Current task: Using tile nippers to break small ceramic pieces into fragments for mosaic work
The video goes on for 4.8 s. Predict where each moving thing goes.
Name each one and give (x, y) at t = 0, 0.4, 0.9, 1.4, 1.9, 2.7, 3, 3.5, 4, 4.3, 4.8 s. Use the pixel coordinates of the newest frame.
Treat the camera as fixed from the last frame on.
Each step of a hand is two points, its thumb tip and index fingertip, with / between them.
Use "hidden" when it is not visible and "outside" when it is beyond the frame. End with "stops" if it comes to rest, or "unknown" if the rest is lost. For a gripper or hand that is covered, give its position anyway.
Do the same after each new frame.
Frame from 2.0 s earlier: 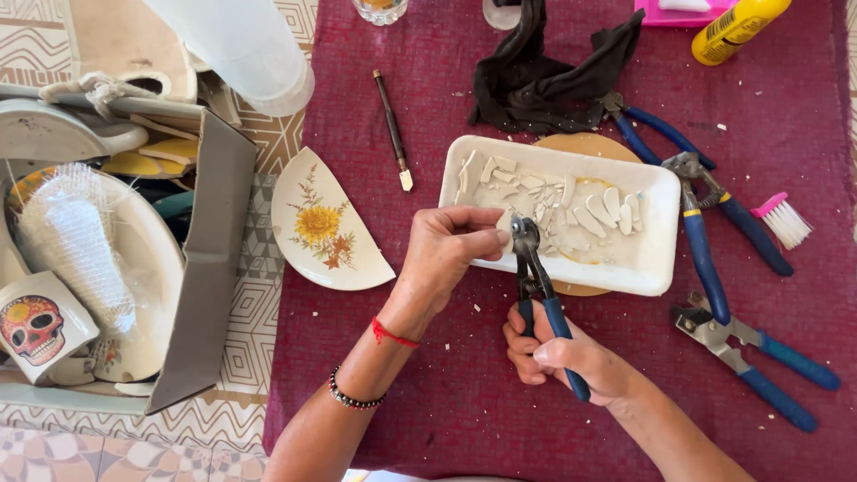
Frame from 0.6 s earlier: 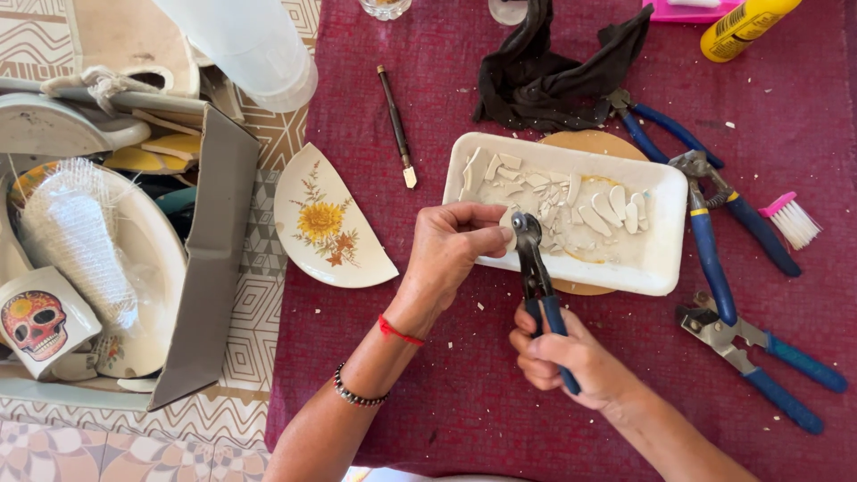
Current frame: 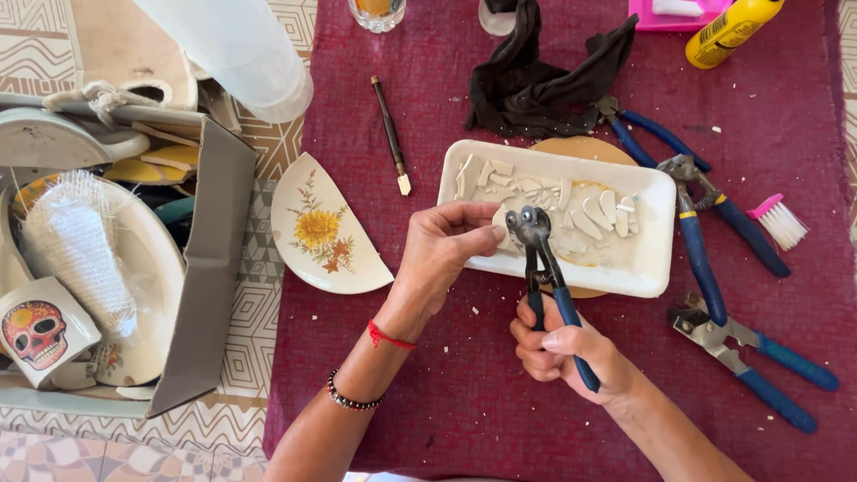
small white ceramic shard: (501, 220) (508, 230) (509, 231) (507, 233) (508, 233) (509, 234) (516, 252) (511, 227) (500, 224) stops
left hand: (502, 231)/(501, 211) (509, 241)/(503, 216) (511, 244)/(509, 224) (509, 246)/(505, 229) (508, 247)/(507, 230) (510, 248)/(508, 231) (517, 251)/(516, 237) (503, 233)/(509, 221) (495, 214)/(487, 219) (492, 211)/(482, 218) (499, 215)/(488, 225)
right hand: (543, 343)/(534, 327) (541, 354)/(519, 330) (540, 357)/(516, 331) (538, 359)/(519, 335) (538, 357)/(518, 334) (534, 356)/(519, 337) (525, 344)/(528, 330) (555, 335)/(540, 320) (543, 349)/(524, 327) (541, 355)/(520, 330) (540, 357)/(522, 335)

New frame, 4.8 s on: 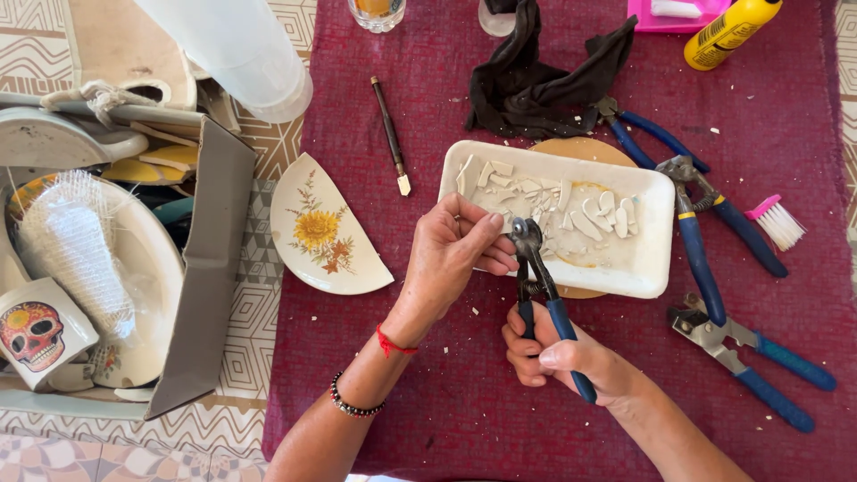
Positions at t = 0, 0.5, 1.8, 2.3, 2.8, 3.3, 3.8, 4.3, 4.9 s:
left hand: (500, 216)/(489, 226) (497, 218)/(487, 227) (497, 212)/(497, 221) (494, 222)/(483, 194) (495, 223)/(492, 198) (503, 229)/(503, 210) stops

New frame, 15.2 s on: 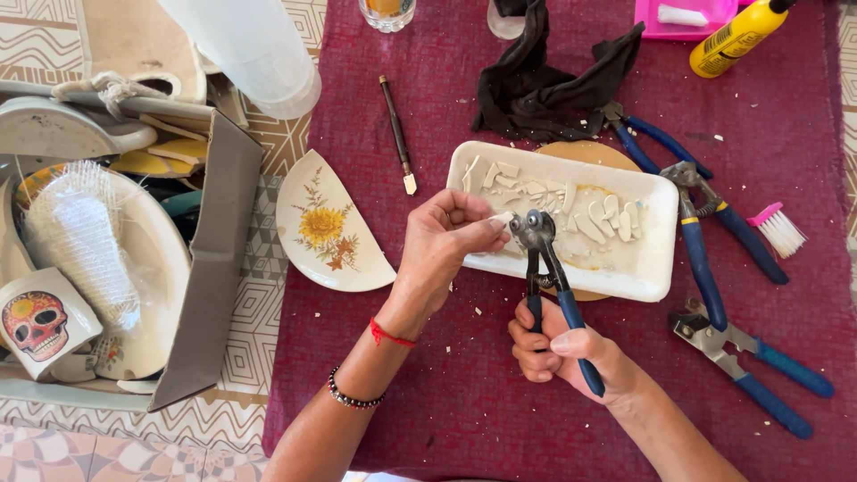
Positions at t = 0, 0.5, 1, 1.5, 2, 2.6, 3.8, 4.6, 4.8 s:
left hand: (501, 223)/(486, 213) (504, 231)/(509, 222) (502, 233)/(507, 223) (506, 238)/(509, 228) (500, 237)/(508, 195) (503, 224)/(500, 199) (509, 222)/(506, 201) (514, 225)/(507, 225) (510, 222)/(511, 222)
right hand: (553, 345)/(533, 328) (551, 358)/(529, 339) (543, 360)/(530, 340) (537, 347)/(536, 336) (560, 337)/(539, 321) (547, 373)/(514, 326) (555, 337)/(528, 319) (552, 346)/(526, 327) (555, 348)/(528, 329)

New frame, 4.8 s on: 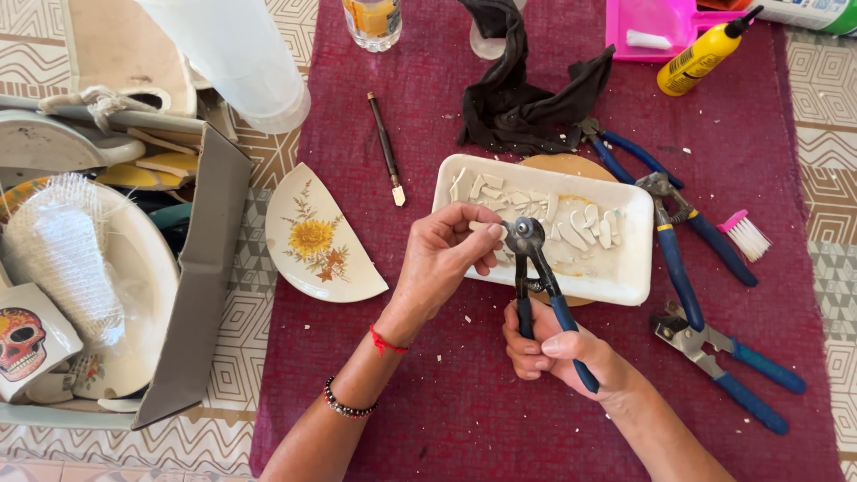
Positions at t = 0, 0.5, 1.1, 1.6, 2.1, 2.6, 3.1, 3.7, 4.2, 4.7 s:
blue-handled wheeled tile nippers: (538, 284) (534, 288) (533, 288) (554, 271) (539, 284) (536, 291) (533, 293) stops
small white ceramic shard: (499, 232) (495, 232) (492, 231) (488, 224) (493, 229) (489, 236) stops
left hand: (497, 227)/(498, 228) (498, 229)/(499, 226) (494, 229)/(496, 227) (497, 236)/(489, 204) (493, 223)/(493, 225) (495, 235)/(496, 233) (490, 235)/(492, 234) stops
right hand: (544, 348)/(517, 332) (541, 354)/(513, 337) (524, 348)/(521, 346) (549, 332)/(533, 318) (541, 349)/(518, 330) (549, 360)/(520, 343) (546, 362)/(519, 347) stops

